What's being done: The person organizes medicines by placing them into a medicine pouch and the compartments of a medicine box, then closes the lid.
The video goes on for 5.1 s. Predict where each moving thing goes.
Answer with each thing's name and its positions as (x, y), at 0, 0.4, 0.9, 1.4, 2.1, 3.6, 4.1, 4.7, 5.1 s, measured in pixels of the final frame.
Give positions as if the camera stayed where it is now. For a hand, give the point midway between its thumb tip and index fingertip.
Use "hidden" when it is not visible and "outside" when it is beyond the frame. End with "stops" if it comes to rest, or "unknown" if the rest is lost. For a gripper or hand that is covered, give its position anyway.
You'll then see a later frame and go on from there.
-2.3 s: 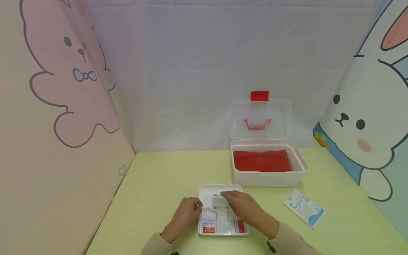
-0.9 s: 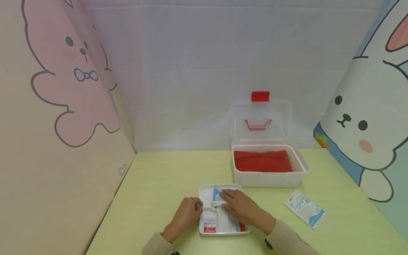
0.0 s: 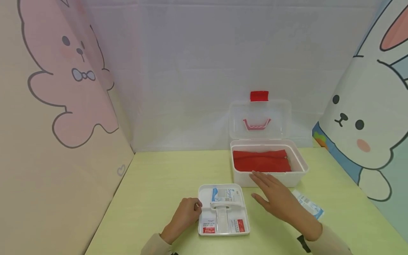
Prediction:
white and blue surgical dressing packet: (308, 206) (308, 206) (308, 206) (301, 206) (299, 205) (302, 196) (289, 188) (262, 187) (240, 191)
right hand: (251, 186) (279, 180) (305, 196) (299, 207) (297, 211) (308, 202) (295, 194) (268, 190) (248, 195)

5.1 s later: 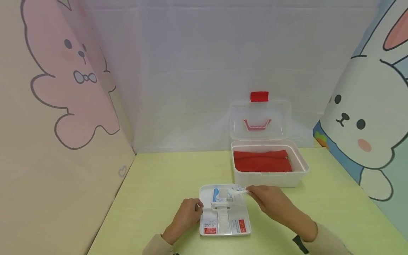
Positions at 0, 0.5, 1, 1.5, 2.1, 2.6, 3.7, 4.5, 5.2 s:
white and blue surgical dressing packet: (240, 191) (230, 197) (223, 199) (221, 196) (222, 195) (225, 195) (227, 197) (225, 201) (223, 206)
white compartment tray: (224, 210) (224, 210) (224, 210) (224, 210) (224, 210) (224, 210) (226, 213) (231, 218) (232, 221)
left hand: (202, 208) (201, 209) (201, 209) (201, 208) (201, 208) (201, 208) (203, 213) (212, 231) (220, 242)
right hand: (248, 195) (235, 200) (227, 202) (224, 199) (224, 198) (236, 200) (250, 215) (251, 205) (246, 200)

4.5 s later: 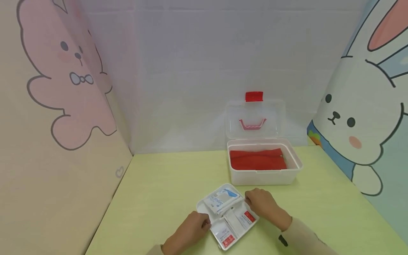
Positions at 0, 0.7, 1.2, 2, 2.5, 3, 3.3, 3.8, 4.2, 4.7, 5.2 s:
white and blue surgical dressing packet: (222, 199) (220, 203) (217, 208) (218, 211) (218, 211) (218, 208) (220, 200) (234, 168) (241, 152) (245, 141) (244, 142)
white compartment tray: (228, 215) (229, 218) (228, 218) (231, 220) (230, 219) (231, 216) (235, 208) (249, 175) (257, 159) (258, 147) (256, 148)
left hand: (210, 229) (217, 239) (222, 247) (209, 214) (203, 217) (203, 215) (203, 207) (217, 176) (225, 159) (231, 148) (232, 148)
right hand: (247, 203) (243, 197) (236, 194) (241, 198) (254, 216) (257, 213) (261, 204) (273, 173) (280, 156) (280, 144) (276, 145)

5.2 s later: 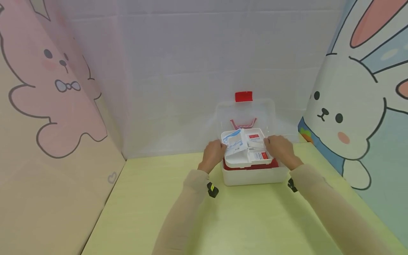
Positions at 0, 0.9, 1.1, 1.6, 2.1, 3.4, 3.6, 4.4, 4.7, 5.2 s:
white and blue surgical dressing packet: (235, 142) (232, 146) (232, 147) (232, 150) (232, 152) (232, 152) (232, 152) (226, 161) (222, 166) (215, 173)
white compartment tray: (247, 148) (243, 151) (244, 153) (244, 155) (244, 155) (243, 156) (243, 156) (238, 165) (235, 170) (228, 178)
white first aid box with clear lid: (255, 165) (255, 165) (255, 165) (255, 165) (255, 165) (253, 162) (254, 162) (249, 171) (246, 176) (240, 182)
left hand: (222, 149) (221, 153) (221, 154) (221, 157) (221, 156) (218, 148) (218, 148) (212, 157) (209, 162) (200, 169)
right hand: (266, 144) (262, 147) (262, 148) (261, 151) (260, 153) (282, 143) (281, 144) (278, 151) unknown

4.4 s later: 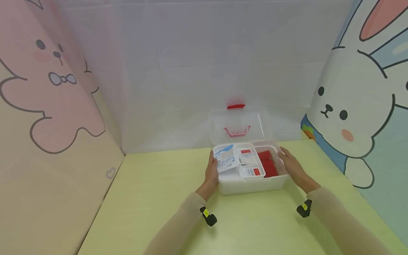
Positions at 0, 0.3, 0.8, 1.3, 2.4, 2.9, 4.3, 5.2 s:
white and blue surgical dressing packet: (226, 158) (222, 163) (215, 170) (203, 178) (196, 186) stops
white compartment tray: (238, 162) (235, 168) (228, 175) (216, 184) (210, 192) stops
white first aid box with clear lid: (250, 169) (247, 174) (241, 180) (230, 189) (227, 196) stops
left hand: (212, 154) (209, 159) (200, 166) (189, 173) (172, 172) (173, 154) unknown

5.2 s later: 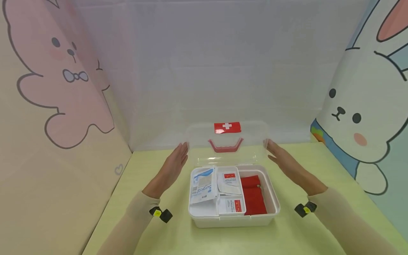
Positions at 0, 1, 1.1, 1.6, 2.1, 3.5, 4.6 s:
left hand: (183, 143) (182, 164) (182, 166) (183, 173) (189, 183) (189, 185) (193, 195)
right hand: (267, 141) (274, 159) (275, 163) (276, 170) (274, 177) (233, 201) (235, 222)

